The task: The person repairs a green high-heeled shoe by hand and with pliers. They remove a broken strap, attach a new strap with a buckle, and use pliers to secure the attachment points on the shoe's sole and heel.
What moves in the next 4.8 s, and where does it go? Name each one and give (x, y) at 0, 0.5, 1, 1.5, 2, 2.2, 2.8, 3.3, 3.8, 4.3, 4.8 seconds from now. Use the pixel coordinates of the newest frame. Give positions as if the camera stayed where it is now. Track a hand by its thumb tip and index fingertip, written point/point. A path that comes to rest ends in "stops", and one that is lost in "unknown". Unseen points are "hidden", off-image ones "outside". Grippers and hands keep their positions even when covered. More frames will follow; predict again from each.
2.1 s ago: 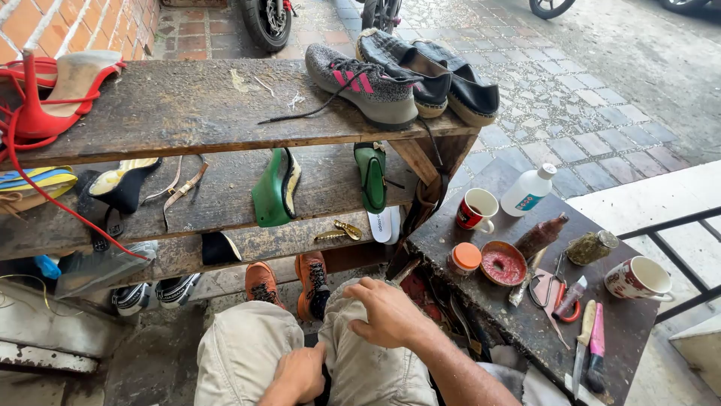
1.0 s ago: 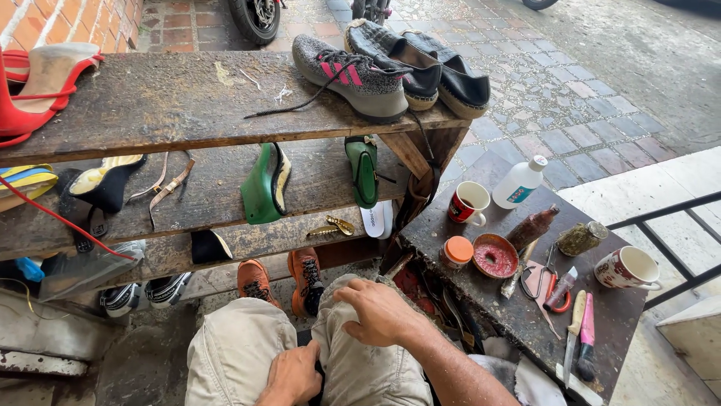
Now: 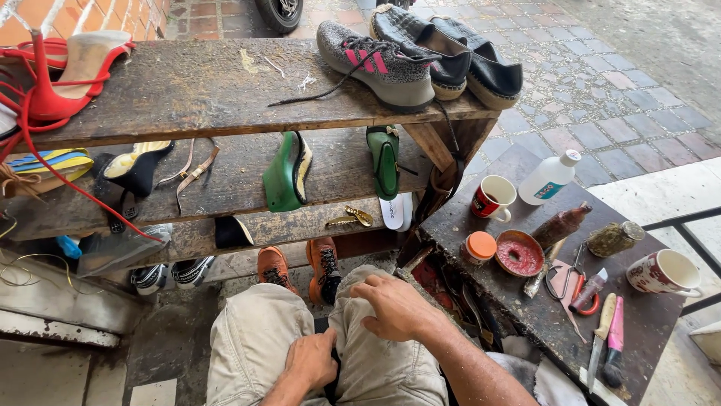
left hand: (329, 359)/(329, 345) (328, 360)/(327, 346) (328, 360)/(327, 346) (335, 391)/(338, 374) outside (326, 400)/outside (332, 400)/outside (330, 400)/outside outside (313, 375)/(319, 362) (230, 251)/(234, 250)
right hand: (367, 324)/(350, 293) (368, 326)/(351, 295) (368, 327)/(351, 296) (370, 324)/(351, 294) (368, 327)/(351, 295) (368, 328)/(350, 297) (365, 331)/(349, 300) (367, 332)/(350, 300) (365, 328)/(350, 300) (361, 331)/(346, 304) (366, 341)/(352, 314)

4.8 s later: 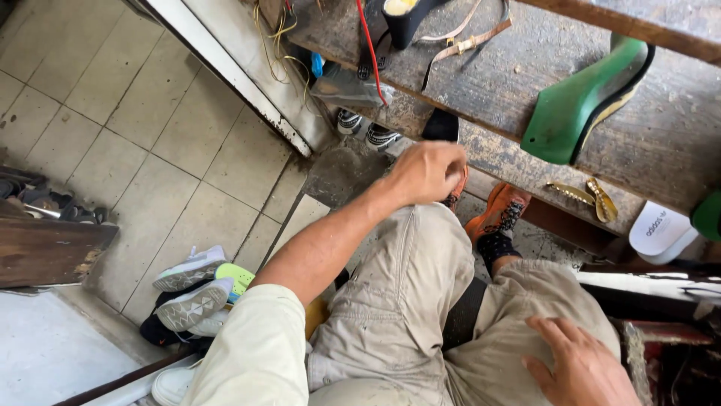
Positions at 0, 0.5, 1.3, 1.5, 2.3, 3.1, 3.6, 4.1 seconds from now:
green shoe last with black-edged insole: (586, 104) (586, 104) (586, 104) (586, 104) (586, 104) (586, 104) (585, 116) (573, 122)
black and tan strap with gold bow buckle: (464, 46) (464, 46) (464, 46) (465, 46) (454, 103) (580, 362) (553, 353) (541, 346)
left hand: (454, 170)/(459, 172) (442, 98)/(445, 82) (437, 147)/(445, 139) (452, 86)/(465, 87) (429, 137)/(443, 103) (512, 271)/(527, 259) (590, 108)/(578, 73) (610, 107)/(584, 72)
right hand: (526, 362)/(528, 320) (525, 358)/(523, 318) (525, 363)/(525, 320) (524, 361)/(525, 320) (515, 366)/(512, 321) (601, 351)/(579, 343) (548, 365)/(552, 346) (544, 356)/(544, 338)

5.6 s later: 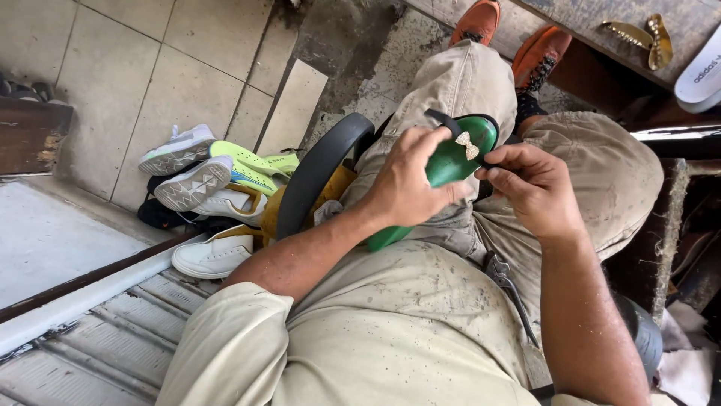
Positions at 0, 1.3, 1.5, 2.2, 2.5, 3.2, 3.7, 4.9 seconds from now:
green shoe last with black-edged insole: (434, 178) (446, 157) (417, 153) (505, 212) (535, 231) stops
black and tan strap with gold bow buckle: (466, 144) (449, 140) (445, 138) (556, 208) (596, 227) (592, 217) stops
left hand: (471, 184)/(446, 131) (454, 214)/(467, 142) (448, 192)/(444, 124) (515, 249)/(555, 192) (549, 262)/(588, 220) (557, 249)/(587, 207) (555, 249)/(586, 208) (550, 252)/(582, 207)
right hand: (490, 172)/(490, 159) (469, 153)/(484, 152) (461, 149)/(473, 140) (574, 219)/(578, 206) (601, 238)/(618, 235) (594, 226)/(612, 226) (587, 231)/(603, 226) (587, 232)/(593, 233)

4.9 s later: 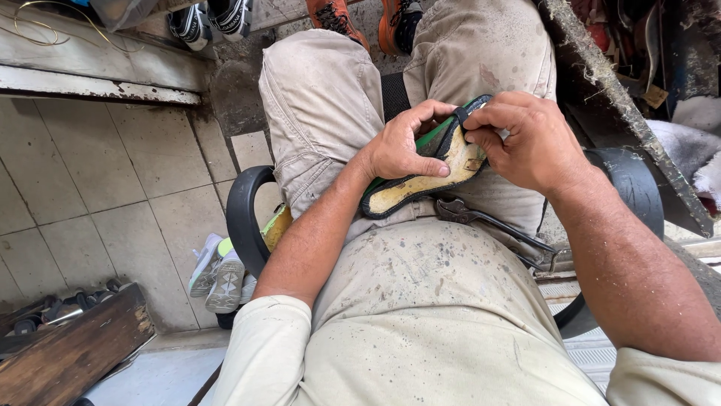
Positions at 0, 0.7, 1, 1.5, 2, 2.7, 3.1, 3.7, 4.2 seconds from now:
green shoe last with black-edged insole: (434, 161) (430, 161) (428, 159) (433, 159) (443, 136) (435, 141) (426, 132) (437, 158) (428, 171)
black and tan strap with gold bow buckle: (462, 116) (460, 115) (458, 114) (462, 124) (462, 94) (458, 98) (431, 75) (458, 115) (455, 145)
metal cobbler's pliers: (487, 226) (487, 226) (487, 226) (487, 226) (484, 221) (494, 113) (482, 232) (483, 246) (483, 246)
left hand: (451, 173)/(458, 107) (453, 172)/(457, 104) (458, 171)/(456, 85) (453, 166)/(461, 103) (456, 141)/(453, 74) (454, 145)/(450, 78) (415, 124)/(434, 65) (422, 155)/(424, 71) (413, 153)/(438, 97)
right hand: (469, 131)/(470, 130) (468, 130)/(469, 129) (466, 130)/(464, 125) (488, 182)/(486, 162) (518, 265)/(497, 223) (509, 162)/(504, 101) (497, 260)/(491, 229) (503, 136)/(519, 126) (460, 144)/(478, 123)

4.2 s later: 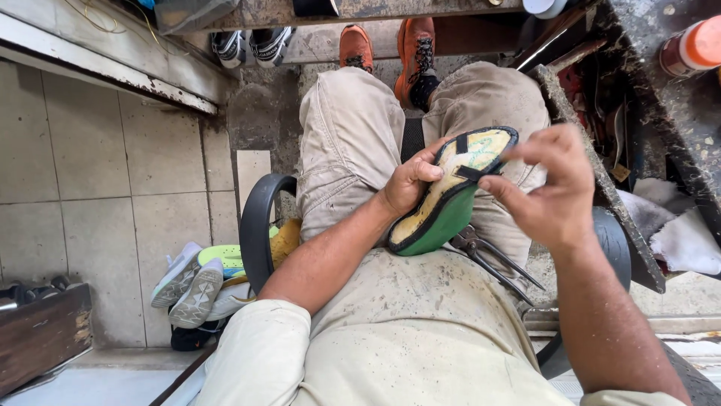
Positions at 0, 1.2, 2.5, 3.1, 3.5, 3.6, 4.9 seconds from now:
green shoe last with black-edged insole: (448, 194) (401, 194) (404, 157) (397, 153) (391, 153) stops
black and tan strap with gold bow buckle: (479, 173) (372, 211) (387, 136) (386, 132) (388, 134) (387, 134) (389, 141)
metal cobbler's pliers: (491, 259) hidden (467, 245) (428, 187) (405, 175) (406, 173) (400, 179)
left hand: (439, 176)/(465, 136) (375, 235)/(361, 212) (381, 153)/(375, 126) stops
right hand: (488, 168)/(507, 153) (407, 252)/(396, 245) (483, 276)/(471, 236) (448, 217)/(437, 179) (432, 202)/(418, 174) (432, 205)/(420, 176) (434, 201)/(427, 168)

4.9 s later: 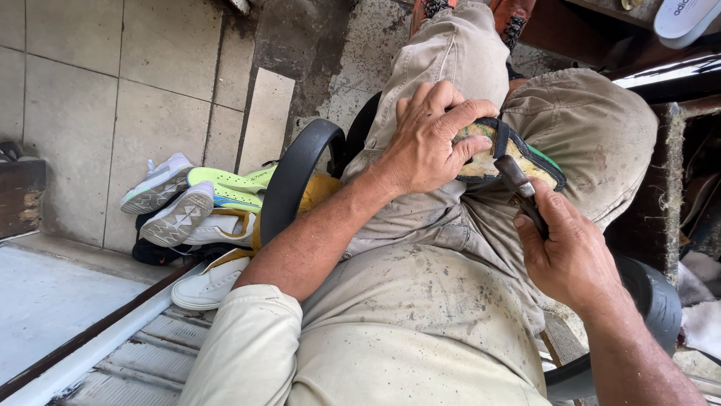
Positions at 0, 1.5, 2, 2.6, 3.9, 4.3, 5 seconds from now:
green shoe last with black-edged insole: (501, 155) (515, 152) (485, 145) (525, 167) (542, 190) (541, 187) (522, 163)
black and tan strap with gold bow buckle: (501, 138) (505, 126) (496, 133) (556, 151) (548, 153) (548, 152) (525, 100)
metal cobbler's pliers: (524, 194) (541, 234) (523, 149) (572, 254) (607, 202) (679, 166) (539, 286)
left hand: (490, 147)/(494, 115) (513, 148)/(493, 106) (474, 180)/(477, 66) (518, 212)/(514, 119) (552, 221)/(546, 139) (551, 218)/(538, 140) (552, 169)/(528, 115)
right hand: (524, 222)/(528, 181) (544, 267)/(545, 203) (530, 193)/(540, 145) (550, 274)/(605, 231) (594, 250)/(616, 192) (630, 217)/(706, 166) (532, 300)/(549, 266)

